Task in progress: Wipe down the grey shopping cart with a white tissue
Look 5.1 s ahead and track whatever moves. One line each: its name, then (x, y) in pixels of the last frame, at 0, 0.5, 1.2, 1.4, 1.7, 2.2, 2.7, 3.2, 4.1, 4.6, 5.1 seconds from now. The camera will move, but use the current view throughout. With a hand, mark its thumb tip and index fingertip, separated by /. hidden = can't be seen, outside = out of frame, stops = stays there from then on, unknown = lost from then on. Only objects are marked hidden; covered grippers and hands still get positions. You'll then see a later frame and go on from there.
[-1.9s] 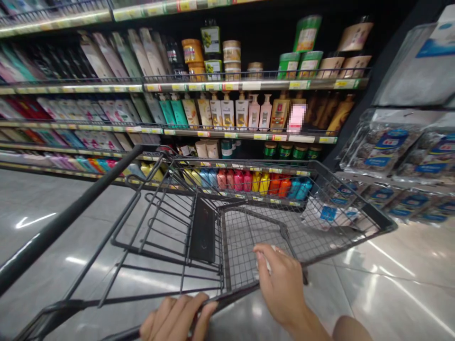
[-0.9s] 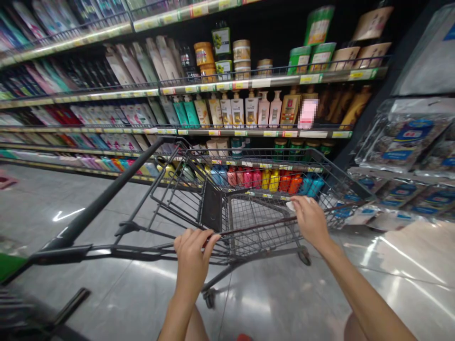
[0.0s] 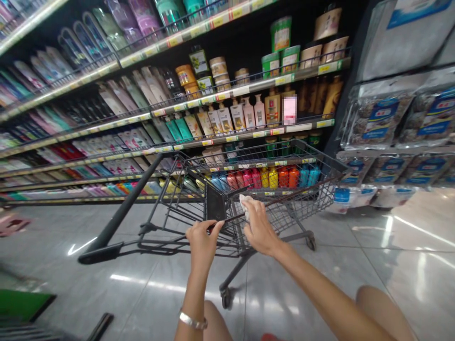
crumpled white tissue: (245, 204) (252, 200) (261, 218) (269, 217) (254, 215) (254, 226) (219, 233) (223, 237) (239, 246) (234, 236) (231, 242)
left hand: (221, 220)/(218, 223) (231, 214)/(228, 218) (234, 215)/(231, 214) (226, 221)/(223, 217) (210, 227)/(206, 230) (210, 228)/(207, 230) (204, 234)/(208, 229) (206, 236)/(209, 230) (214, 241)/(212, 238) (213, 242)/(214, 239) (214, 243)/(215, 241)
right hand: (249, 220)/(240, 203) (257, 213)/(244, 207) (265, 222)/(257, 218) (269, 220)/(266, 215) (255, 221)/(249, 213) (249, 223)/(255, 219) (214, 234)/(219, 229) (218, 237)/(224, 235) (240, 242)/(243, 234) (231, 238)/(237, 230) (228, 240)/(227, 236)

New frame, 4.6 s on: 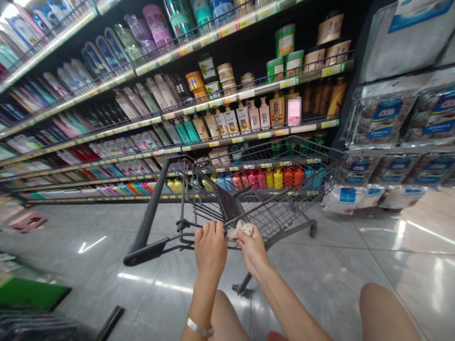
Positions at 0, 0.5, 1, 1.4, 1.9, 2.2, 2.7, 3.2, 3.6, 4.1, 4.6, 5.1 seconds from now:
crumpled white tissue: (242, 229) (239, 234) (249, 233) (242, 229) (258, 224) (252, 223) (268, 228) (265, 214) (261, 219) (264, 214) (262, 214) (275, 224)
left hand: (223, 234)/(223, 232) (224, 235)/(224, 233) (228, 234)/(226, 229) (228, 228)/(228, 222) (231, 227)/(228, 219) (239, 231)/(237, 216) (236, 229)/(235, 215) (239, 230)/(236, 215) (242, 233)/(236, 215) (246, 230)/(242, 212) (252, 232)/(249, 209) (249, 232)/(248, 209)
right hand: (239, 231)/(245, 225) (236, 232)/(236, 229) (247, 233)/(247, 227) (244, 229)/(242, 221) (258, 226)/(258, 219) (254, 224)/(250, 214) (267, 230)/(267, 224) (259, 213)/(261, 209) (266, 225)/(256, 221) (264, 215)/(266, 207) (260, 214)/(256, 216) (273, 224)/(270, 225)

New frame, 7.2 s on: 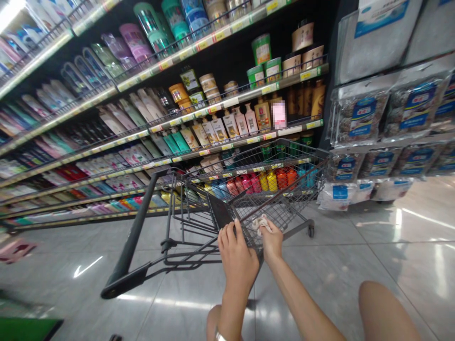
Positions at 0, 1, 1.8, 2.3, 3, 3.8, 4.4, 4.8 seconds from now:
crumpled white tissue: (261, 225) (254, 224) (266, 228) (264, 226) (261, 223) (262, 221) (271, 227) (269, 224)
right hand: (260, 225)/(260, 219) (252, 222)/(255, 218) (265, 225)/(268, 226) unknown

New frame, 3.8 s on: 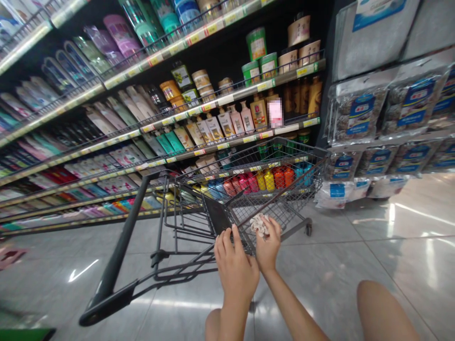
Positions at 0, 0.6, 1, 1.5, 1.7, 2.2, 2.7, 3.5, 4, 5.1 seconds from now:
crumpled white tissue: (259, 224) (268, 230) (267, 227) (265, 223) (267, 225) (262, 224) (272, 228) (255, 235) (253, 231) (265, 235)
left hand: (242, 255)/(236, 226) (241, 254)/(235, 226) (242, 255)/(236, 226) (241, 255)/(236, 226) (241, 256)/(236, 227) (243, 254)/(237, 227) (246, 255)/(237, 227) (218, 265)/(215, 240) (221, 266)/(216, 239) (229, 270)/(219, 241)
right hand: (260, 230)/(260, 219) (268, 232)/(270, 230) unknown

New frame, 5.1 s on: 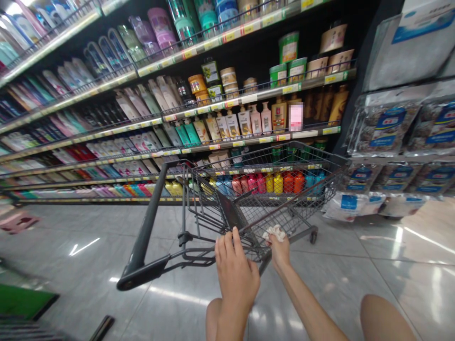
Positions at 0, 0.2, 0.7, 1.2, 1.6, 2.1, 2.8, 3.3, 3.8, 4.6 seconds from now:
crumpled white tissue: (274, 233) (275, 231) (274, 230) (272, 231) (270, 232) (266, 232) (273, 240) (275, 240) (263, 241) (259, 244)
left hand: (243, 258)/(236, 229) (243, 258)/(237, 229) (244, 260)/(238, 230) (245, 260)/(238, 232) (245, 261)/(239, 232) (245, 260)/(240, 232) (246, 260)/(241, 231) (249, 262)/(241, 230) (249, 262)/(242, 230) (242, 262)/(244, 235)

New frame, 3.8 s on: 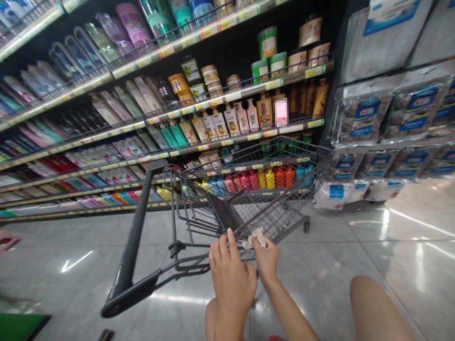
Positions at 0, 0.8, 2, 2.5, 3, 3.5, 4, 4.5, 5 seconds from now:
crumpled white tissue: (255, 239) (249, 243) (265, 243) (278, 224) (267, 224) (273, 229) (272, 228) (271, 227) (278, 225)
left hand: (239, 261)/(230, 230) (232, 262)/(233, 235) (232, 263)/(232, 238) (244, 256)/(238, 234) (253, 239)/(253, 219) (251, 239)/(251, 219) (251, 240)/(250, 222) (247, 238)/(248, 221) (247, 238)/(247, 219)
right hand: (253, 236)/(251, 236) (249, 243)/(246, 235) (263, 244)/(261, 238) (278, 227)/(280, 222) (265, 225)/(269, 212) (270, 229)/(272, 221) (271, 229)/(272, 223) (269, 229)/(271, 223) (277, 223)/(279, 224)

